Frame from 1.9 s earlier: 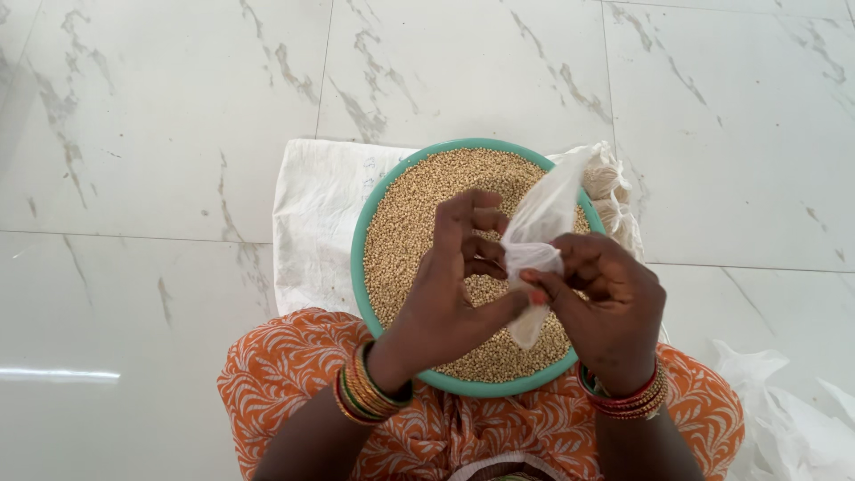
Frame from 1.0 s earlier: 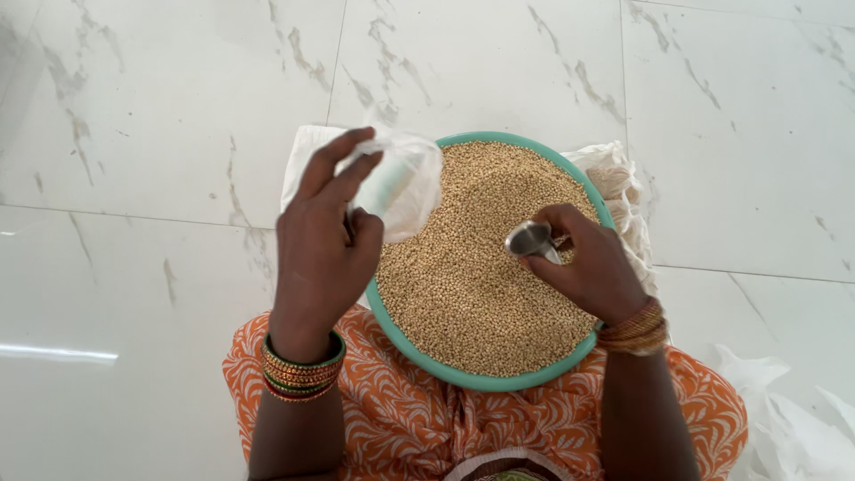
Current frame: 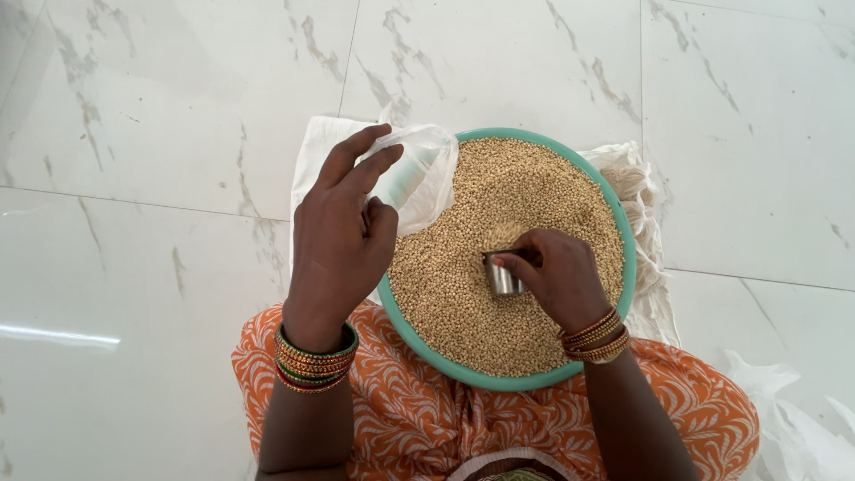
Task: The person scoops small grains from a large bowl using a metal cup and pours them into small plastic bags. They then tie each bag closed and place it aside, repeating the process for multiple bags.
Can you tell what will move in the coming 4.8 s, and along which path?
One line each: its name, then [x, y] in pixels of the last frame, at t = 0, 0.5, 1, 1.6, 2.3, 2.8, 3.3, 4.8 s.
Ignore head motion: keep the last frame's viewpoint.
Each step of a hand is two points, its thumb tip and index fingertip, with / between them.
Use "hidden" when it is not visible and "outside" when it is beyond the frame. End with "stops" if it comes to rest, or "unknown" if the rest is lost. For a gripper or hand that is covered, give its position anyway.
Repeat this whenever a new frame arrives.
small steel cup: [505, 274] [505, 248] [516, 246] stops
small clear plastic bag: [414, 179] [431, 179] [435, 179] [440, 177] [430, 171] [427, 165] [429, 172] [451, 186]
left hand: [372, 206]/[396, 152] [389, 205]/[413, 149] [389, 202]/[415, 149] [392, 203]/[417, 147] [391, 199]/[409, 148] [388, 192]/[405, 141] [395, 195]/[412, 151] [426, 197]/[434, 159]
right hand: [498, 259]/[515, 255] [507, 244]/[524, 236] [512, 277]/[548, 219] [546, 249]/[547, 228] [524, 248]/[532, 216] [485, 306]/[506, 223] [501, 295]/[522, 214] [497, 275]/[521, 223]

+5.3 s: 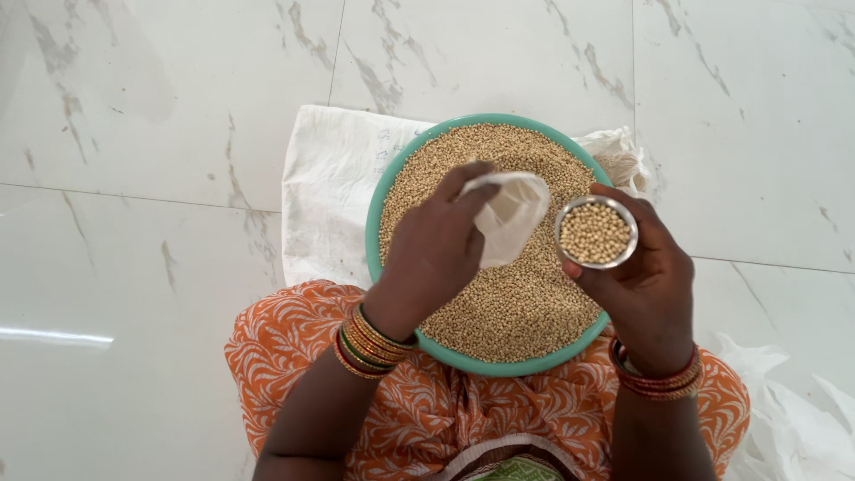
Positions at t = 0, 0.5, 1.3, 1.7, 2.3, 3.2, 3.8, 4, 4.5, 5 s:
small steel cup: [596, 234] [567, 252] [596, 244] [555, 266] [522, 227] [524, 224] [526, 222] [526, 222] [536, 216] [563, 218]
small clear plastic bag: [508, 218] [525, 236] [530, 234] [497, 219] [488, 213] [480, 206] [487, 212] [486, 220] [488, 220] [499, 228]
left hand: [472, 231]/[495, 191] [504, 256]/[522, 214] [498, 248]/[521, 200] [472, 235]/[492, 181] [461, 228]/[484, 170] [451, 220]/[473, 164] [463, 225]/[482, 172] [472, 224]/[479, 182] [458, 217]/[481, 183] [473, 228]/[501, 186]
right hand: [567, 263]/[597, 198] [539, 277]/[569, 215] [575, 271]/[602, 206] [537, 274]/[549, 253] [500, 222]/[516, 200] [476, 270]/[503, 208] [485, 266]/[509, 211] [504, 255]/[543, 193] [515, 239]/[547, 197] [547, 249]/[590, 189]

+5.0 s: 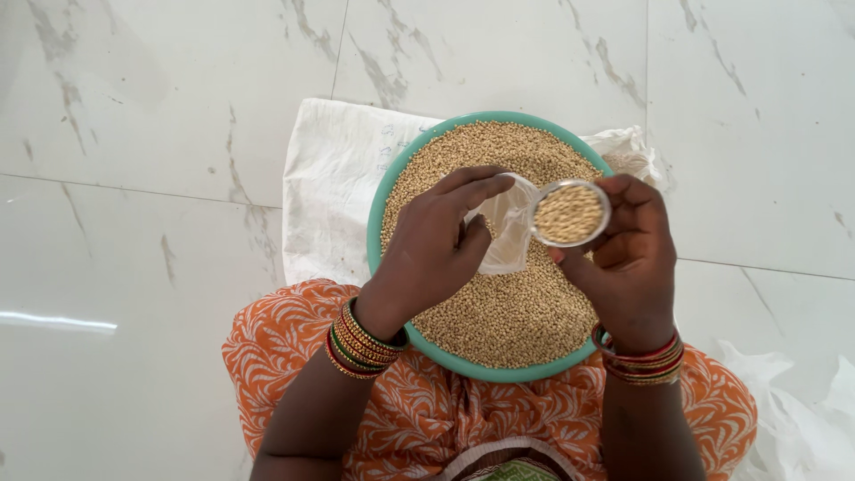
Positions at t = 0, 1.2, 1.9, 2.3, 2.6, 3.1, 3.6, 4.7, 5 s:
small steel cup: [570, 215] [538, 223] [542, 227] stops
small clear plastic bag: [505, 224] [499, 226] [512, 215] [580, 265] [581, 267] [551, 271] [518, 329] [527, 309] [533, 302]
left hand: [478, 224]/[508, 182] [480, 223]/[508, 180] [484, 215]/[503, 170] [521, 282]/[514, 267] [534, 276]/[514, 267] [510, 221]/[518, 243] [555, 263]/[546, 265] [528, 284]/[520, 273] [527, 282]/[539, 259]
right hand: [553, 246]/[598, 186] [525, 251]/[565, 202] [525, 262]/[535, 241] [620, 250]/[632, 245] [642, 257]/[659, 246] [611, 260]/[620, 251] [541, 297]/[553, 298] [546, 257]/[551, 254] [554, 245]/[556, 238]

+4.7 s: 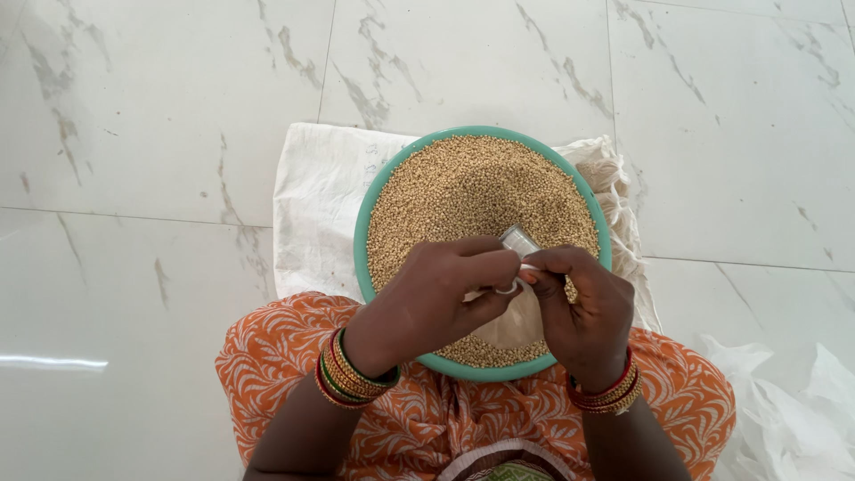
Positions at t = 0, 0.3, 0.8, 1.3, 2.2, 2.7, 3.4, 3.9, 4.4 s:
small clear plastic bag: [512, 318] [515, 310] [519, 292] [522, 269] [496, 268] [494, 267] [491, 263] stops
left hand: [511, 294]/[502, 282] [510, 291]/[520, 268] [522, 265]/[511, 261] [521, 247]/[512, 251] [502, 254]/[514, 241] [499, 243]/[509, 224] [492, 234]/[493, 220] [489, 227]/[491, 221] [472, 232]/[471, 231]
right hand: [528, 265]/[533, 262] [535, 253]/[536, 246] [546, 241]/[544, 238] [524, 264]/[543, 219] [518, 260]/[524, 247] [509, 256]/[515, 242] [507, 242]/[510, 230] [508, 236]/[512, 230] [513, 242]/[520, 237]

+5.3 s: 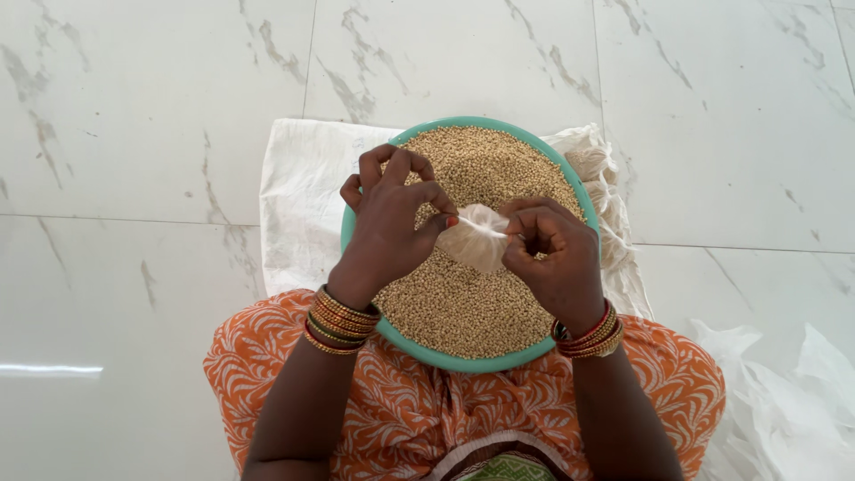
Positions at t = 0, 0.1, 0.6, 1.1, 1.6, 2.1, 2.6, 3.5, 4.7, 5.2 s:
small clear plastic bag: [476, 238] [481, 236] [613, 228] [643, 204] [640, 213] stops
small clear plastic bag: hidden hidden hidden hidden hidden hidden hidden [740, 255] [507, 254] [496, 273]
left hand: [451, 225]/[447, 218] [457, 228]/[455, 217] [467, 211]/[462, 199] [444, 200]/[443, 193] [435, 197]/[434, 189] [438, 197]/[434, 190] [439, 198]/[437, 192] [487, 217]/[494, 173] [484, 207]/[471, 164] [456, 244]/[476, 233]
right hand: [511, 243]/[513, 233] [518, 246]/[513, 226] [687, 220]/[679, 213] [673, 197]/[673, 199] [736, 282]/[744, 283] [739, 352]/[753, 363] [744, 332]/[757, 331] [770, 245]/[772, 241] [529, 235]/[534, 217] [533, 259]/[510, 256]

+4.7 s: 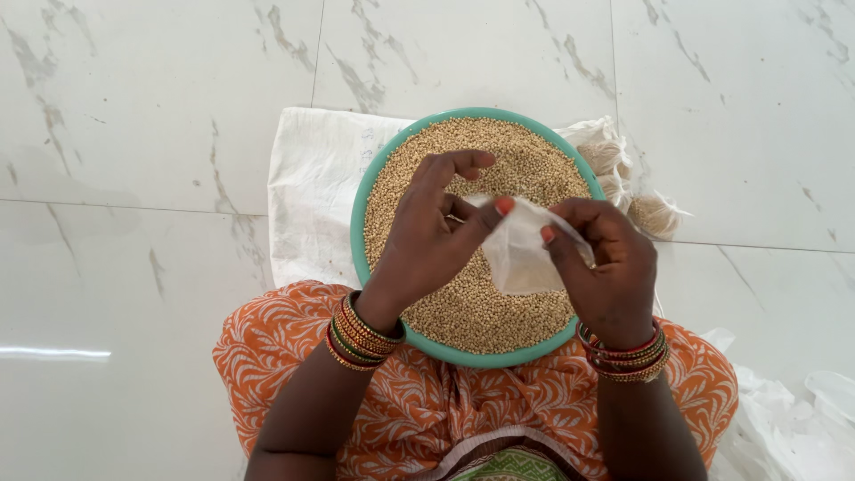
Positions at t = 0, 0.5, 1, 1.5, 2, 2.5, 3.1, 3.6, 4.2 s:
small steel cup: [523, 228] [523, 228] [523, 228] [523, 231] [519, 292] [502, 245] [500, 207] stops
small clear plastic bag: [526, 249] [515, 267] [511, 270] [435, 221] [426, 228] stops
left hand: [506, 199]/[493, 155] [475, 237]/[495, 226] [459, 242]/[491, 227] [365, 198]/[405, 165] [363, 204]/[398, 181] stops
right hand: [549, 230]/[554, 211] [552, 255]/[529, 250] [560, 248]/[568, 229] [508, 240]/[517, 213] [506, 306]/[521, 280] [486, 253]/[502, 231] [483, 219]/[502, 202] [478, 245]/[513, 170] [468, 256]/[476, 201]

